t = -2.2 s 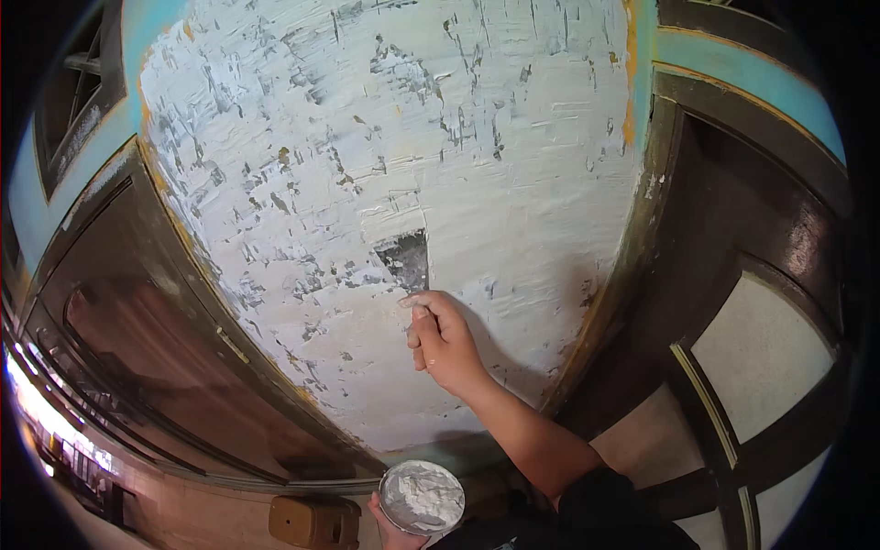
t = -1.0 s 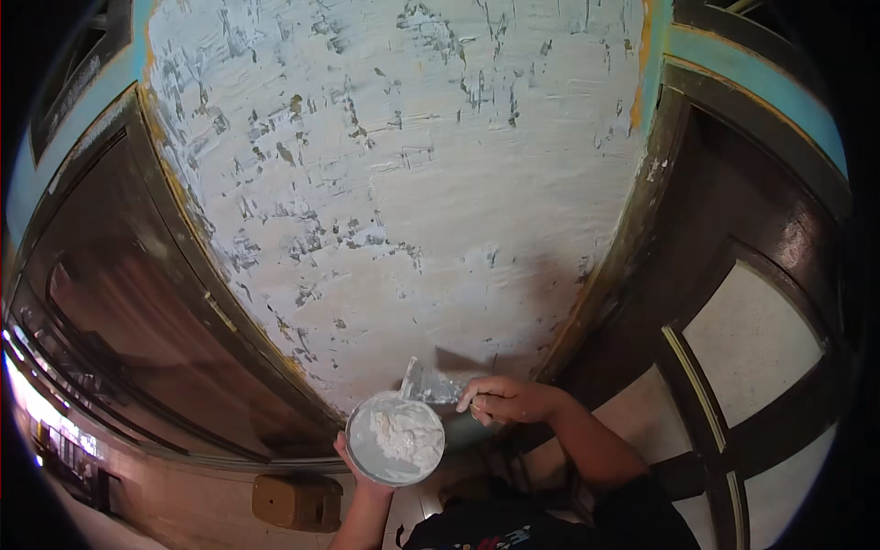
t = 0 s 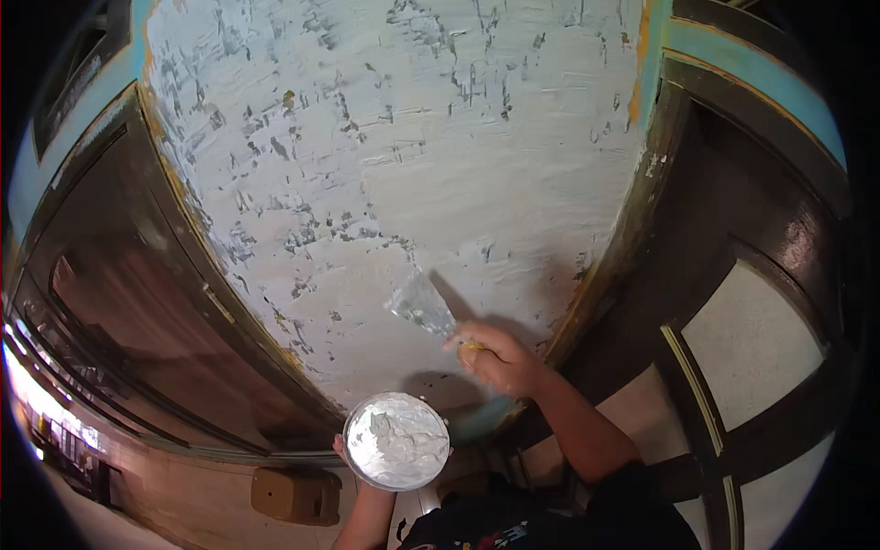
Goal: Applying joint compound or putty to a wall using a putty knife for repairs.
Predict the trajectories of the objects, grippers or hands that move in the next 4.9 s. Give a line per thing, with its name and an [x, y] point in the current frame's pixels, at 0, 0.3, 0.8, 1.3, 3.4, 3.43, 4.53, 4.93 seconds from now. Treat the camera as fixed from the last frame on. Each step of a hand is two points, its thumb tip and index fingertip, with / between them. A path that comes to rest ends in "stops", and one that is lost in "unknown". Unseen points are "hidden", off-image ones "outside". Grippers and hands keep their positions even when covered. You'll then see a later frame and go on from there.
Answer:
putty knife with yellow handle: [440, 323] [404, 229] [411, 264] [443, 321] [489, 307] [504, 280] [598, 220] [551, 373]
round tub of white putty: [396, 441] [406, 454] [408, 464] [415, 466] [427, 465] [428, 466] [440, 450] [448, 445]
left hand: [333, 434]/[397, 397] [346, 447]/[399, 414] [353, 458]/[398, 431] [360, 455]/[403, 434] [382, 443]/[418, 423] [384, 441]/[419, 422] [391, 430]/[430, 415] unknown
right hand: [465, 357]/[447, 357] [414, 274]/[401, 259] [415, 303]/[406, 290] [448, 349]/[437, 340] [497, 340]/[484, 329] [510, 315]/[496, 301] [597, 254]/[584, 246] [555, 380]/[545, 378]

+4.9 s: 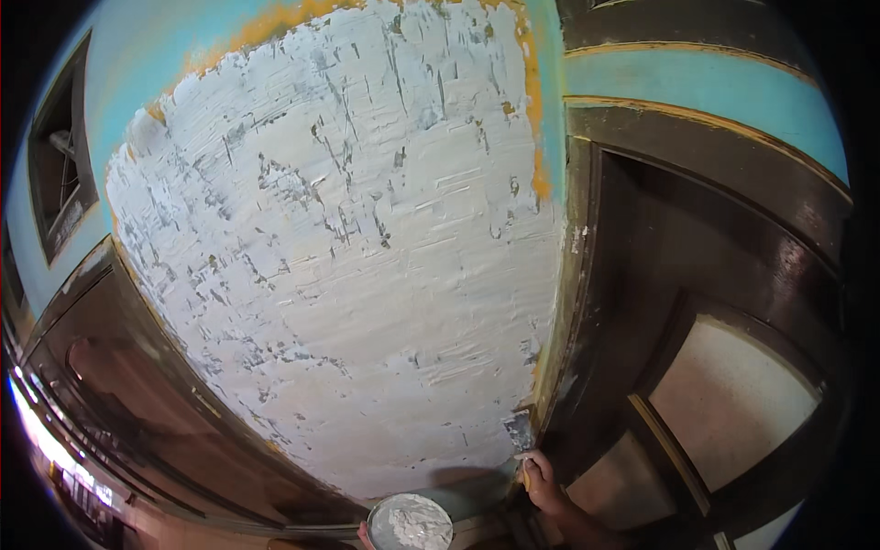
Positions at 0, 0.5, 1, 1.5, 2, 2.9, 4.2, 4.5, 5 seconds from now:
putty knife with yellow handle: [524, 448] [499, 428] [478, 437] [453, 422] [431, 422] [418, 436] [430, 456] [445, 465] [460, 459]
round tub of white putty: [423, 521] [431, 515] [425, 523] [386, 490] [364, 468] [379, 483] [415, 493] [408, 494] [396, 493]
right hand: [528, 455]/[518, 453] [504, 439]/[501, 417] [487, 448]/[481, 443] [472, 437]/[467, 421] [454, 434]/[446, 416] [438, 450]/[431, 435] [452, 462]/[446, 450] [465, 469]/[461, 458] [474, 468]/[473, 457]

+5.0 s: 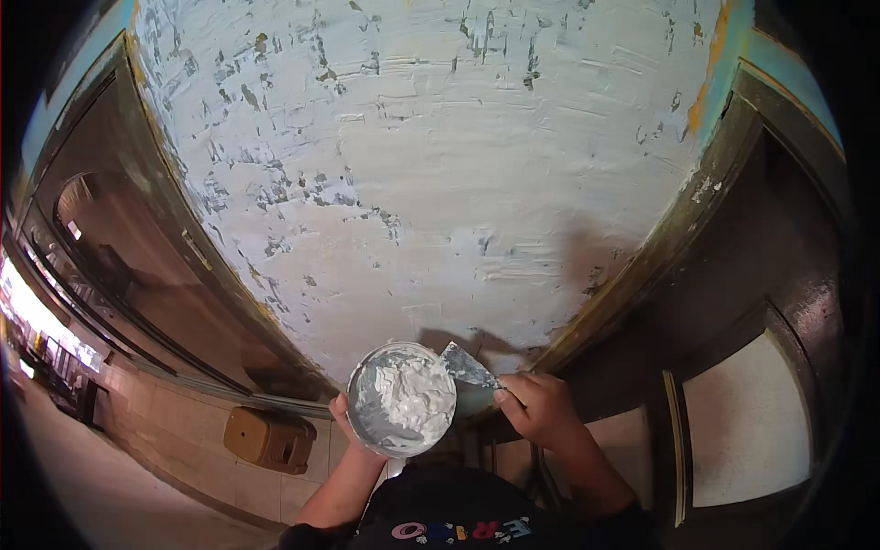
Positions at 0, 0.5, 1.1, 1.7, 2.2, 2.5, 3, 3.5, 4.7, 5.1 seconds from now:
putty knife with yellow handle: [485, 379] [455, 395] [461, 413] [368, 251] [405, 217] [375, 223] [370, 212] [334, 188] [339, 209] [340, 221]
round tub of white putty: [401, 400] [420, 409] [408, 396] [390, 407] [383, 402] [393, 399] [402, 402] [394, 403] [383, 409] [380, 408]
left hand: [335, 389]/[392, 351] [365, 388]/[420, 373] [356, 375]/[412, 360] [339, 388]/[390, 369] [334, 382]/[385, 366] [345, 377]/[398, 363] [354, 378]/[408, 368] [348, 379]/[401, 368] [335, 391]/[382, 380] [332, 389]/[382, 379]
right hand: [498, 395]/[500, 380] [472, 408]/[471, 397] [475, 416]/[466, 427] [428, 274]/[382, 258] [440, 234]/[411, 224] [436, 242]/[381, 227] [435, 230]/[377, 216] [399, 200]/[351, 190] [334, 225]/[321, 248] [340, 229]/[324, 255]

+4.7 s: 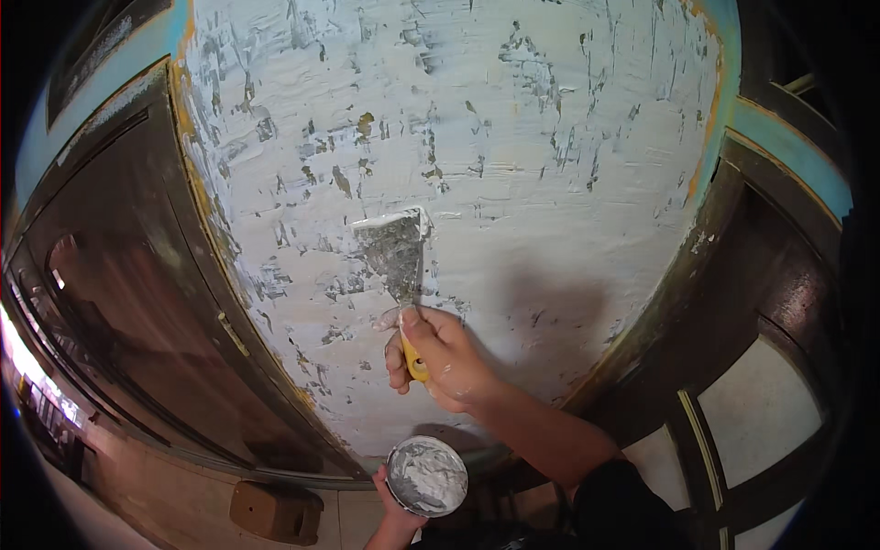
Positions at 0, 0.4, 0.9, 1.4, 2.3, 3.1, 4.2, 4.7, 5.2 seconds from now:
putty knife with yellow handle: [406, 296] [404, 306] [415, 380] [456, 300] [436, 335] [414, 297] [411, 299] [413, 311] [414, 340]
round tub of white putty: [426, 476] [424, 476] [423, 480] [425, 485] [423, 491] [420, 495] [410, 492] stops
left hand: [377, 465]/[420, 449] [374, 464]/[420, 448] [372, 469]/[416, 453] [375, 473]/[418, 457] [372, 481]/[415, 463] [370, 484]/[415, 467] [358, 482]/[402, 462] unknown
right hand: [404, 311]/[387, 333] [407, 315]/[390, 340] [429, 382]/[412, 390] [450, 334]/[444, 323] [430, 352]/[418, 357] [408, 321]/[406, 333] [408, 335]/[397, 328] [408, 341]/[392, 321] [410, 365]/[396, 357]

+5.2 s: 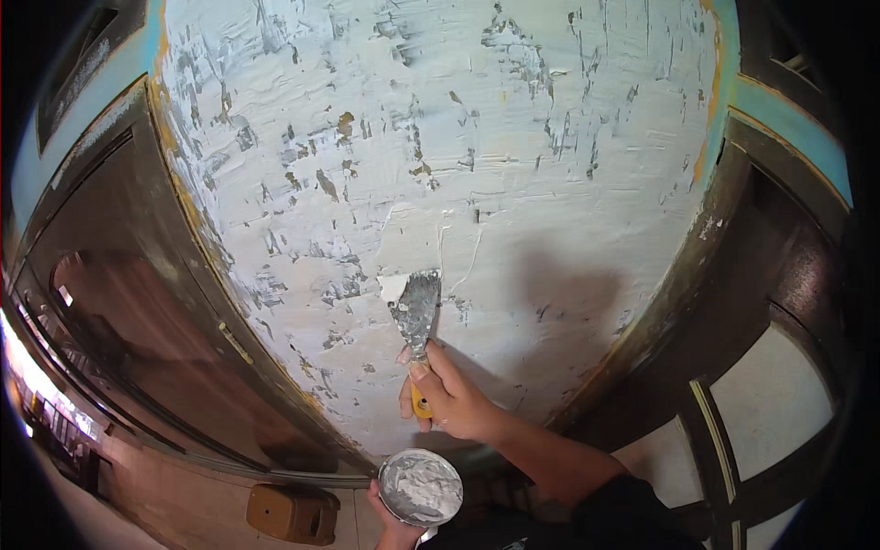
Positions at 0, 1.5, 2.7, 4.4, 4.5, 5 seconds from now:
putty knife with yellow handle: [418, 342] [456, 430] [410, 301] [417, 341] [416, 353] [440, 313]
round tub of white putty: [419, 488] [407, 486] [405, 496] [402, 500] [405, 501] [413, 500]
left hand: [368, 481]/[412, 461] [341, 484]/[397, 444] [343, 494]/[397, 457] [345, 498]/[389, 466] [345, 498]/[390, 467] [355, 497]/[406, 465]
right hand: [415, 368]/[400, 360] [481, 421]/[457, 427] [408, 324]/[393, 328] [421, 354]/[402, 359] [420, 367]/[401, 369] [445, 334]/[422, 336]

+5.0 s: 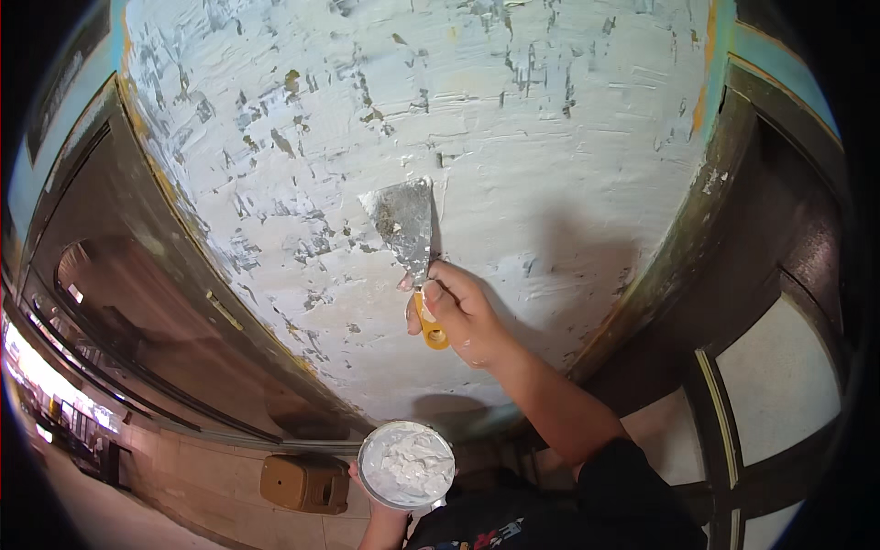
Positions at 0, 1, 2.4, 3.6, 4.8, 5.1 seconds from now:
putty knife with yellow handle: [418, 268] [439, 355] [399, 278] [429, 268] [461, 328] [430, 244]
right hand: [422, 291]/[401, 293] [440, 373]/[435, 342] [393, 285]/[379, 288] [423, 300]/[411, 290] [453, 337]/[447, 337] [422, 291]/[418, 286]

